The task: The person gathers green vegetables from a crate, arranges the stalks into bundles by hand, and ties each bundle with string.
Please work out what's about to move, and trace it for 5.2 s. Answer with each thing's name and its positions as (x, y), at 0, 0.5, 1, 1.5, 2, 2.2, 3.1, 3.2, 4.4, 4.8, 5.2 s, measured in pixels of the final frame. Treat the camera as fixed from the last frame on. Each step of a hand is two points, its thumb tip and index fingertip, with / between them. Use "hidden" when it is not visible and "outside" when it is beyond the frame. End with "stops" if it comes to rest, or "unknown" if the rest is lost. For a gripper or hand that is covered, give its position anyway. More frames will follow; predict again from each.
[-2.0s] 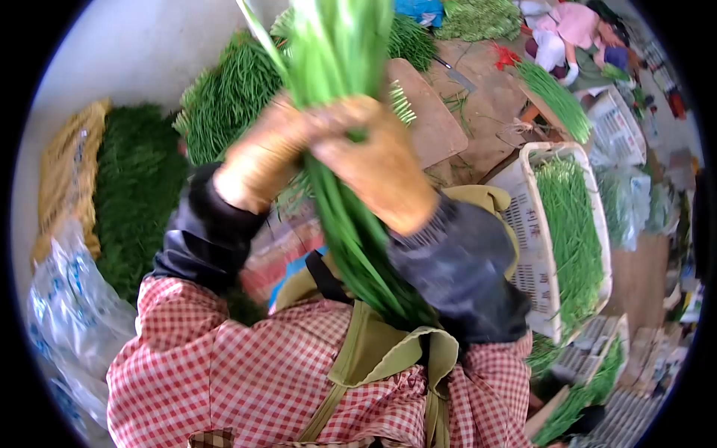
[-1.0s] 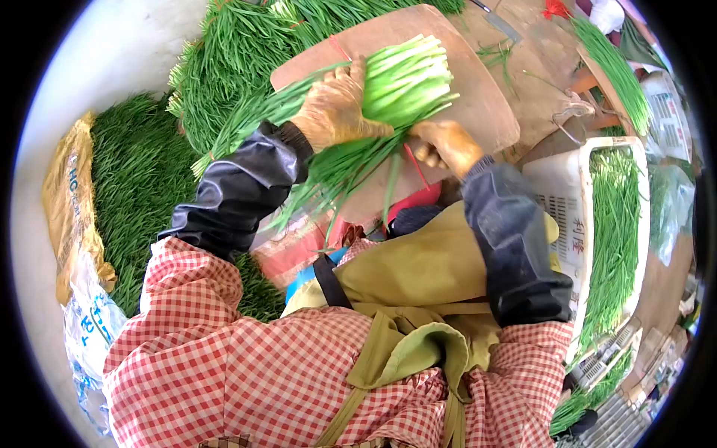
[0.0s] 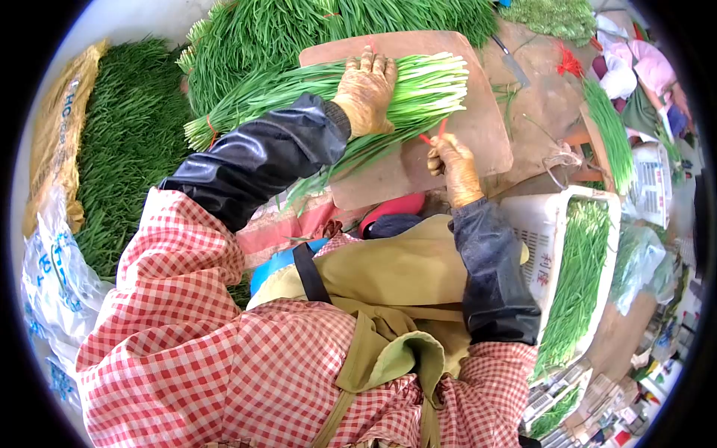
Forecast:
bundle of green chives: (358, 110) (352, 107) (348, 106) (358, 113) (361, 116) (364, 115) (347, 115) (345, 115) (342, 121) (336, 102) (337, 96)
red tie string: (435, 134) (373, 49) (384, 54) (393, 58) (394, 61) (395, 61) hidden hidden (392, 81) stops
left hand: (389, 123)/(390, 58) (381, 108)/(385, 83) (361, 47)/(366, 42) (387, 71)/(384, 69) (388, 67)/(388, 62) (388, 66)/(390, 64) (389, 54)/(391, 50) (391, 56)/(394, 49) (307, 125)/(300, 107) (390, 114)/(380, 62) (397, 108)/(379, 59)
right hand: (429, 145)/(428, 149) (385, 49)/(390, 44) (393, 56)/(402, 55) (395, 63)/(407, 61) (393, 65)/(403, 62) (394, 65)/(403, 63) (384, 65)/(396, 59) (386, 69)/(398, 61) (391, 98)/(406, 97) (392, 69)/(388, 85) (417, 86)/(401, 98)

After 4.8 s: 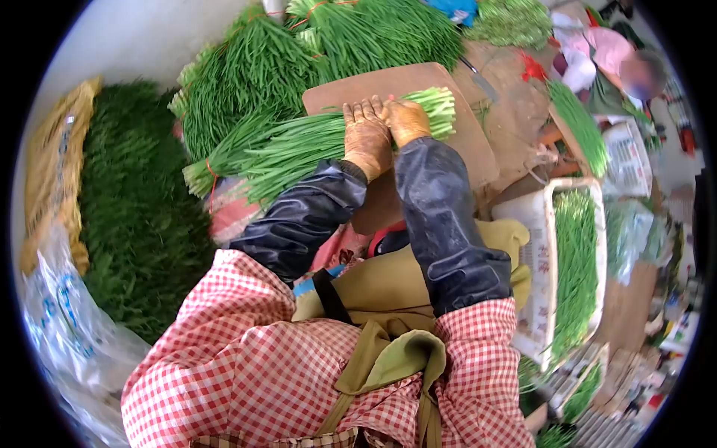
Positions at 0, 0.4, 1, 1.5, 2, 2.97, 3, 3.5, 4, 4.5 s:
bundle of green chives: (342, 137) (347, 130) (383, 145) (476, 112) (420, 138) (427, 143) (427, 144) (436, 123) (432, 151) (308, 85)
red tie string: (392, 113) (391, 112) hidden hidden (391, 155) (397, 173) (397, 174) hidden hidden hidden
left hand: (389, 143)/(376, 98) (395, 138)/(375, 95) (372, 130)/(385, 112) (400, 98)/(407, 100) (395, 104)/(384, 116) (386, 166)/(388, 159) (389, 165)/(389, 158) (381, 192)/(394, 125) (378, 176)/(367, 151) (248, 115)/(249, 79)
right hand: (389, 103)/(386, 117) (416, 116)/(404, 128) (454, 124)/(463, 115) (453, 123)/(456, 130) (433, 163)/(423, 166) (403, 183)/(414, 187) (403, 182)/(414, 186) (405, 153)/(399, 161) (395, 164)/(393, 181) (508, 202)/(497, 175)

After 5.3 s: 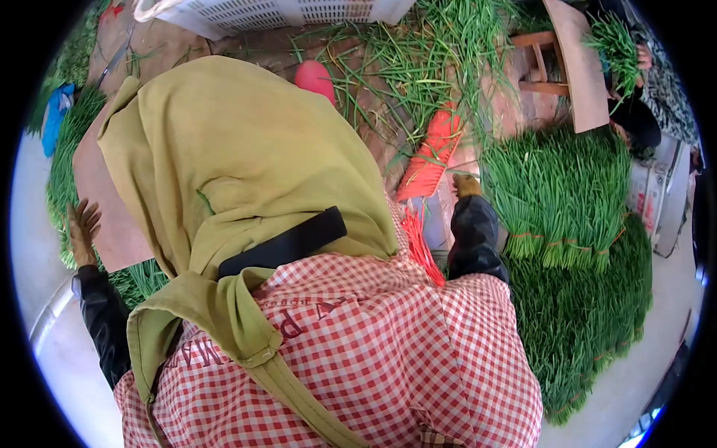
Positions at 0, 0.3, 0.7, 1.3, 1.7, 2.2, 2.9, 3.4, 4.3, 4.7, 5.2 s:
orange-red broom head: (431, 155) (431, 149) (429, 97) stops
bunch of red strings: (420, 244) (420, 244) (420, 244) (424, 216) (428, 211) (426, 198) stops
red tie string: hidden hidden hidden hidden hidden hidden (74, 128) (122, 223) (108, 210) (101, 203) (101, 203)
left hand: (71, 214)/(84, 201) (90, 129)/(108, 128) (63, 156)/(66, 144) (74, 135)/(78, 135) (76, 168)/(89, 157) (89, 204)/(102, 187) (62, 169)/(87, 122) (90, 226)/(96, 223) outside outside outside
right hand: (451, 174)/(453, 180) (424, 163)/(433, 165) (419, 213)/(427, 219) (494, 181)/(488, 179) (461, 187)/(463, 188) (467, 190)/(470, 188) (101, 161)/(102, 148) outside (443, 153)/(448, 156) (387, 165)/(382, 167) outside

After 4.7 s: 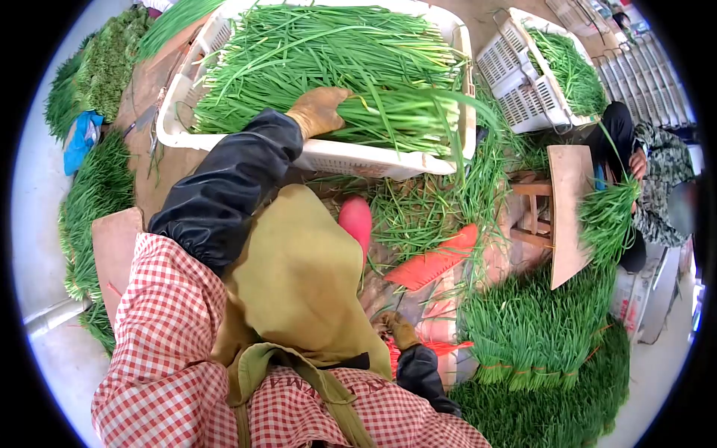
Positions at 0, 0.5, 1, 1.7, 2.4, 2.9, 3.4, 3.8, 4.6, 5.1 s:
loose bunch of green chives: (375, 112) (354, 81) (357, 78) (370, 104) (287, 110) (254, 79) (276, 73) (281, 77) (277, 82) (255, 2)
left hand: (339, 120)/(349, 94) (319, 83)/(328, 78) (314, 84)/(326, 88) (312, 130)/(323, 80) (309, 156)/(296, 104) (293, 109)/(280, 67) (306, 95)/(296, 60) (306, 96)/(297, 65) (320, 116)/(310, 73) (265, 149)/(207, 101)
right hand: (383, 321)/(378, 320) (423, 186)/(420, 173) (417, 107)/(404, 114) (468, 60)/(432, 53) (299, 124)/(287, 71) (257, 28)/(258, 18) (456, 188)/(466, 167) (415, 120)/(405, 77) (245, 108)/(257, 28) unknown

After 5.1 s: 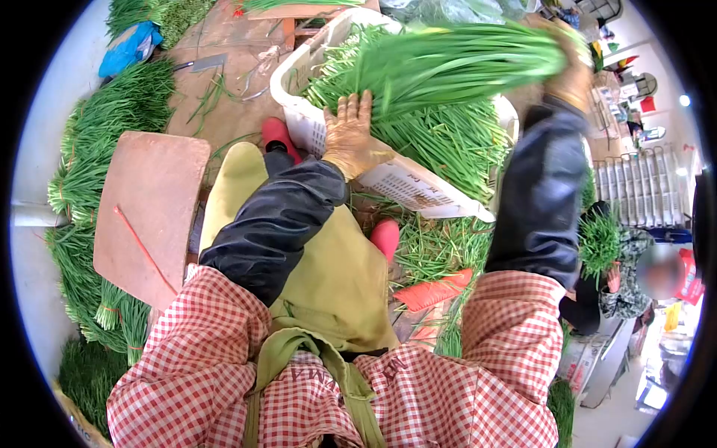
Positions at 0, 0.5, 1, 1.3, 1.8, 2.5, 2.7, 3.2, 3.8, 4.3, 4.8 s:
loose bunch of green chives: (465, 65) (532, 366) (452, 309) (436, 353) (411, 342) (390, 307) (399, 303) (379, 276) (310, 278) (307, 277) (293, 279)
left hand: (390, 155)/(364, 92) (462, 192)/(461, 167) (462, 308)/(472, 299) (457, 325)/(444, 324) (421, 315)/(425, 332) (404, 304)/(407, 304) (416, 306)/(414, 308) (307, 298)/(332, 252) (238, 285)/(282, 262) (243, 281)/(273, 255) (231, 300)/(227, 245)
right hand: (550, 35)/(544, 26) (631, 341)/(636, 308) (526, 271)/(498, 244) (445, 335)/(432, 330) (412, 322)/(403, 334) (402, 323)/(394, 311) (422, 330)/(399, 316) (447, 248)/(439, 237) (389, 286)/(374, 290) (436, 283)/(462, 254) (440, 238)/(429, 250)

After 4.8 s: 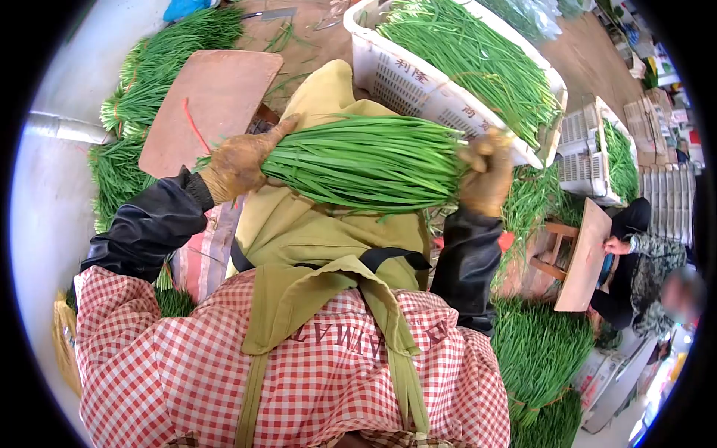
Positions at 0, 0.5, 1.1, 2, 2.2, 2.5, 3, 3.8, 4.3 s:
loose bunch of green chives: (353, 164) (355, 167) (367, 160) (352, 152) (363, 162) (367, 158) (379, 159) (369, 152) (368, 150)
left hand: (281, 180)/(295, 117) (265, 164)/(274, 133) (280, 178)/(290, 127) (276, 179)/(282, 138) (277, 176)/(282, 143) (281, 176)/(285, 145) (288, 164)/(288, 128) (279, 156)/(292, 143) (277, 174)/(298, 157)
right hand: (502, 134)/(492, 143) (490, 175)/(468, 170) (511, 201)/(499, 204) (466, 169)/(452, 167) (519, 202)/(513, 202) (520, 235)/(509, 240) (519, 209)/(511, 207) (474, 192)/(467, 201) (454, 200)/(443, 212)

